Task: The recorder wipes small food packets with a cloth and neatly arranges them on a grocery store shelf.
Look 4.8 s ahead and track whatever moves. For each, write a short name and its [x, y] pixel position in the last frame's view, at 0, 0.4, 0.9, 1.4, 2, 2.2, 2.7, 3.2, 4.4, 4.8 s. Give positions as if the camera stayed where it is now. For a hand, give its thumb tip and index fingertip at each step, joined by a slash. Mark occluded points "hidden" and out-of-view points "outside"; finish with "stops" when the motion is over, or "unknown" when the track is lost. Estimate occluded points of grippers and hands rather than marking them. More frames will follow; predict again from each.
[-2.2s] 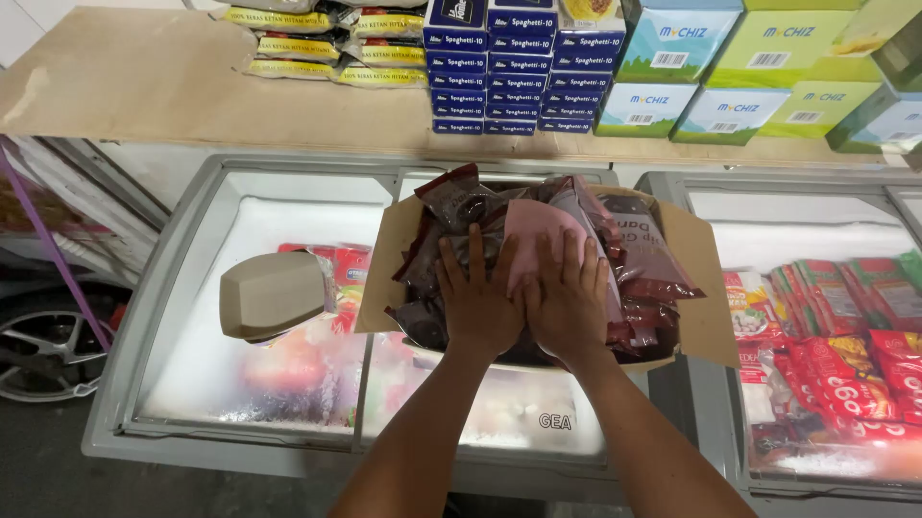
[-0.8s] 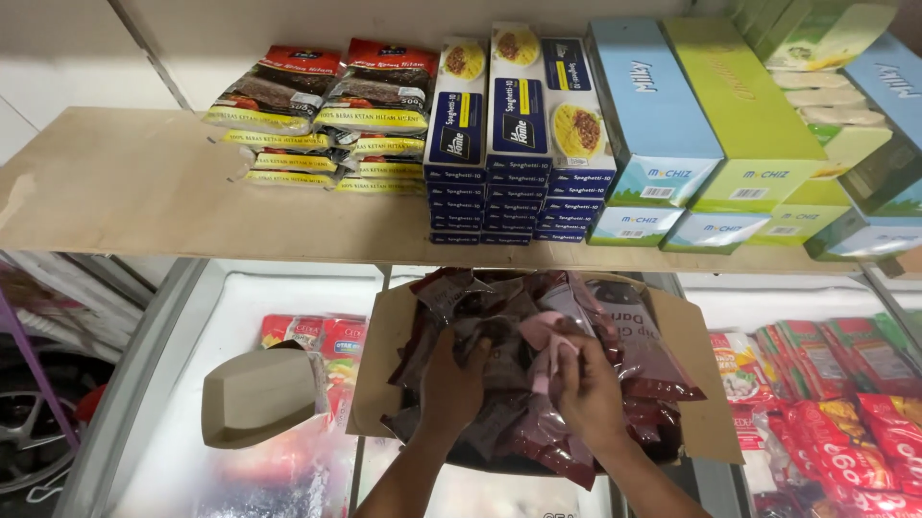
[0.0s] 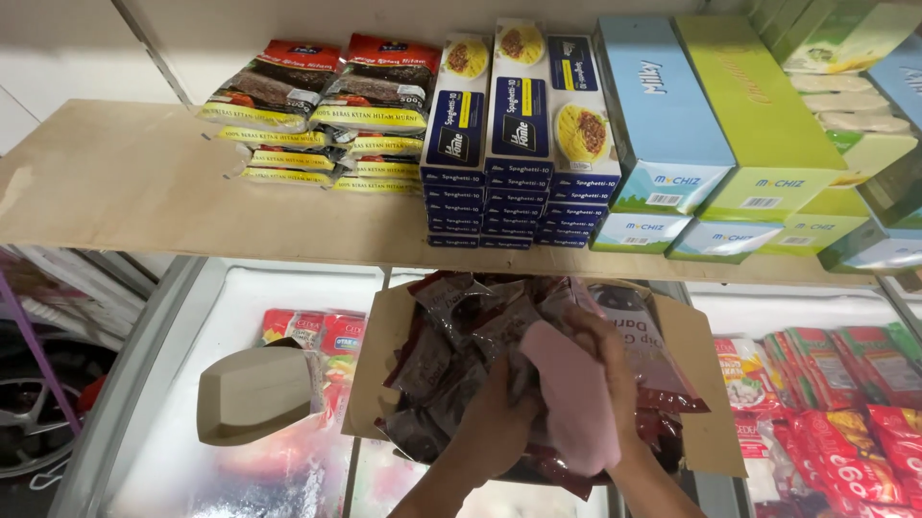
pink cloth: [572, 396] [545, 432] [517, 383] [536, 361] [587, 322] [519, 347] [525, 355] [530, 363] outside outside
small dark glaze packet: [516, 381] [518, 359] [510, 364] [502, 369] [539, 376] [509, 386] [548, 387] [508, 362] [587, 51] outside
left hand: [531, 396]/[514, 348] [547, 393]/[535, 345] [540, 433]/[546, 408] [523, 385]/[520, 363] [530, 400]/[509, 347] [525, 396]/[531, 357] [533, 385]/[497, 351] [489, 356]/[535, 361] [611, 53]/[566, 29] outside
right hand: [567, 355]/[573, 320] [525, 391]/[524, 374] [550, 352]/[565, 364] [571, 367]/[544, 349] [598, 327]/[590, 304] [526, 375]/[519, 345] [571, 373]/[547, 354] [525, 405]/[515, 375] outside outside

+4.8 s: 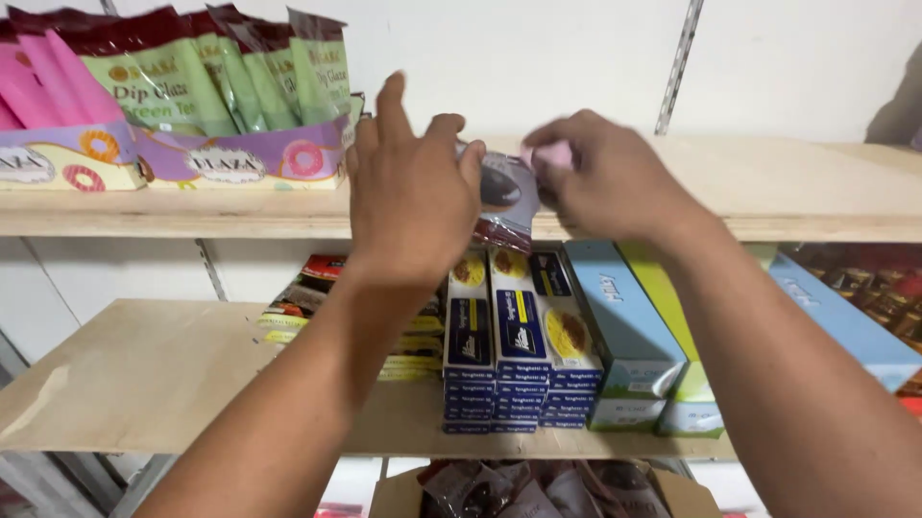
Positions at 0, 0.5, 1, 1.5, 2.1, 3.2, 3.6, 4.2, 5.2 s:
pink cloth: [553, 155] [547, 167] [531, 184] hidden hidden [562, 430] [561, 496] outside outside
small dark glaze packet: [497, 199] [487, 163] [475, 166] [452, 151] [436, 131] [404, 139] stops
left hand: [474, 145]/[447, 119] [537, 182]/[484, 142] [470, 158]/[472, 158] [424, 157]/[426, 164] [422, 154]/[422, 163] [520, 419]/[522, 391] unknown
right hand: [551, 153]/[544, 128] [530, 180]/[530, 157] [529, 187]/[516, 170] [512, 196]/[494, 194] [513, 198]/[497, 200] [526, 401]/[541, 401] outside/[545, 502] outside outside

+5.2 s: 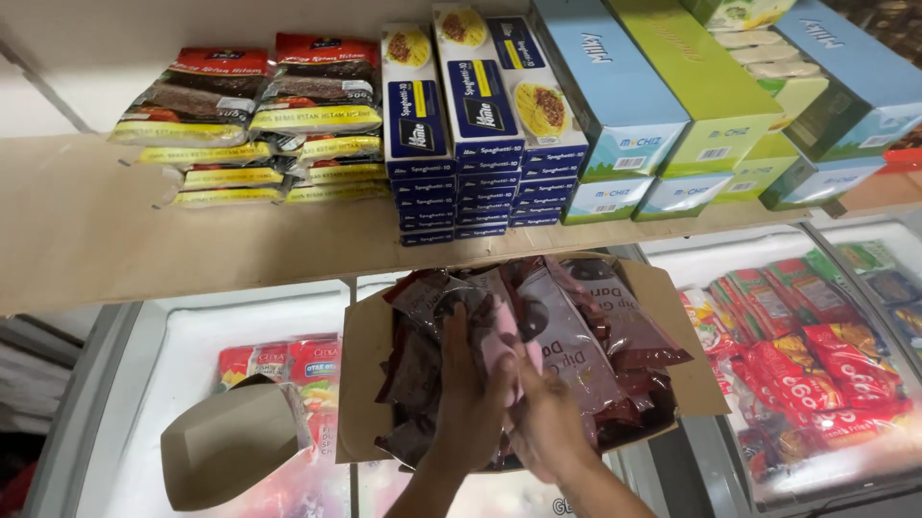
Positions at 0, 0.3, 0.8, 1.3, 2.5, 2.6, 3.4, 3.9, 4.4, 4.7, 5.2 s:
pink cloth: [504, 345] [484, 375] [513, 379] [545, 375] [593, 232] [623, 163] outside outside outside outside outside
small dark glaze packet: [480, 338] [479, 407] [488, 358] [502, 371] [495, 272] [496, 207] outside outside outside outside outside
left hand: [498, 361]/[461, 312] [464, 360]/[492, 344] [447, 331]/[484, 316] [468, 327]/[482, 339] [496, 272]/[480, 240] [501, 195]/[469, 148] outside outside outside outside outside
right hand: [524, 364]/[501, 350] [496, 372]/[479, 319] [486, 387]/[483, 351] [514, 370]/[505, 371] [546, 219]/[537, 215] [557, 150]/[566, 139] outside outside outside outside outside

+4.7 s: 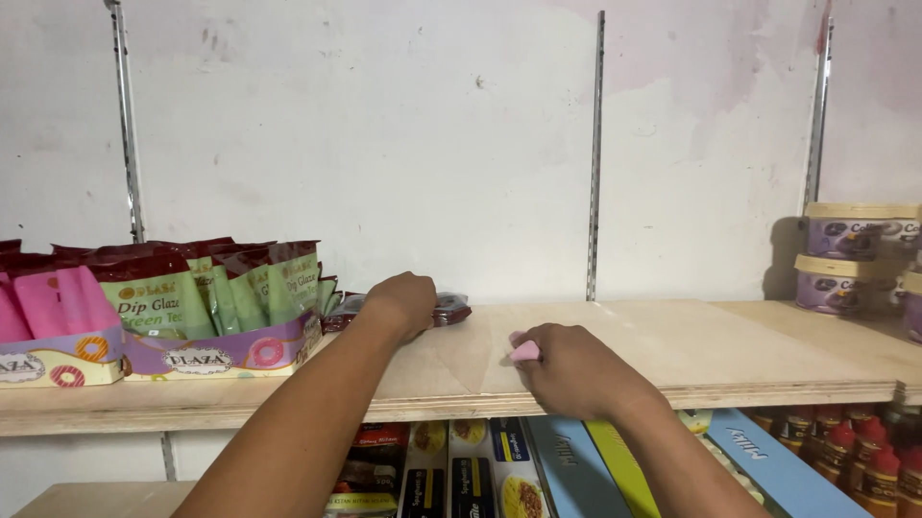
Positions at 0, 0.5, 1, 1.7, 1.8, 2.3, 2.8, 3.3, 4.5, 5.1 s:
pink cloth: [524, 350] [521, 351] [539, 355] outside outside outside outside outside outside outside
left hand: [425, 324]/[416, 314] [476, 334]/[464, 320] [512, 402]/[491, 364] outside outside outside outside outside outside outside
right hand: [519, 359]/[521, 347] [517, 363]/[519, 352] [547, 394]/[523, 331] outside outside outside outside outside outside outside

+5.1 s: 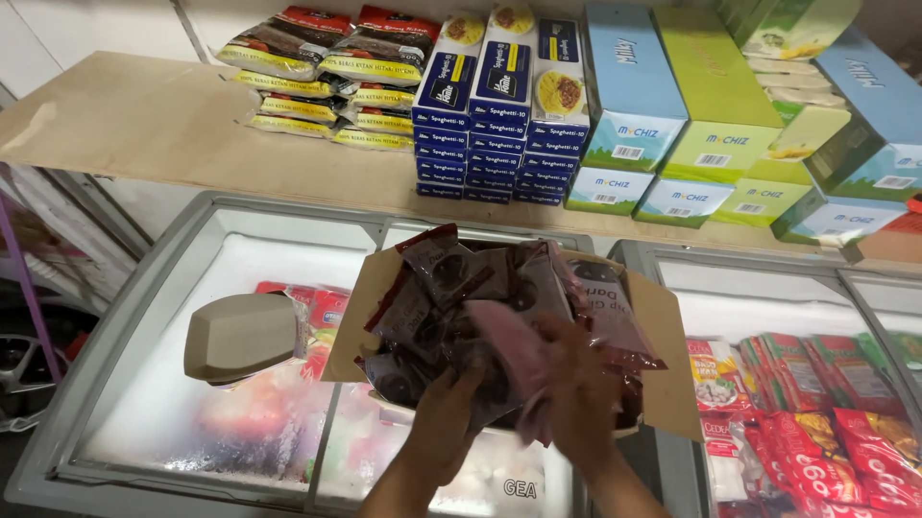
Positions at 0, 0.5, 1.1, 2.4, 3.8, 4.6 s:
pink cloth: [516, 353] [561, 342] [613, 231] hidden outside outside
small dark glaze packet: [487, 381] [488, 355] [546, 277] outside outside outside
left hand: [473, 362]/[487, 350] [448, 359]/[473, 346] [525, 284]/[535, 270] outside outside outside
right hand: [576, 341]/[562, 322] [575, 318]/[549, 308] [634, 187]/[588, 193] outside outside outside

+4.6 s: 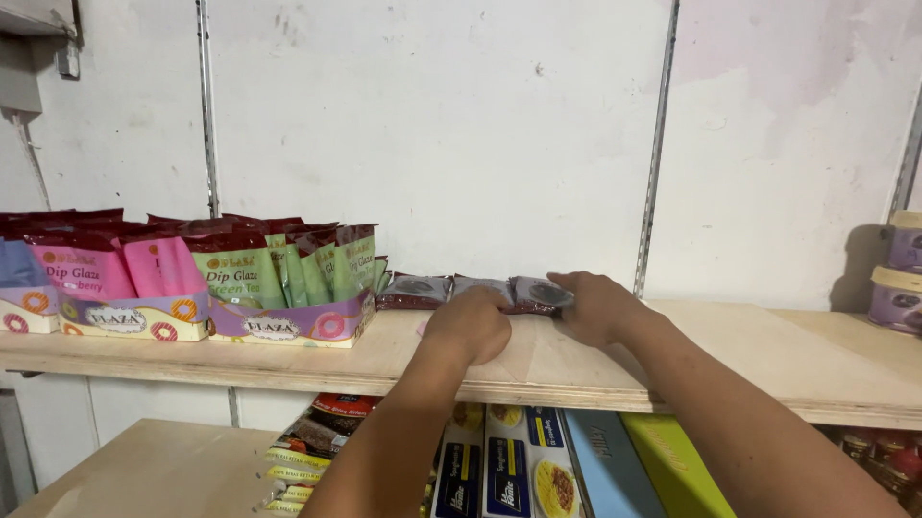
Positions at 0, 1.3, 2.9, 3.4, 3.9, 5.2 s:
pink cloth: [425, 328] outside outside outside outside outside
left hand: [493, 321]/[503, 306] outside outside outside outside outside
right hand: [559, 318]/[549, 287] outside outside outside outside outside

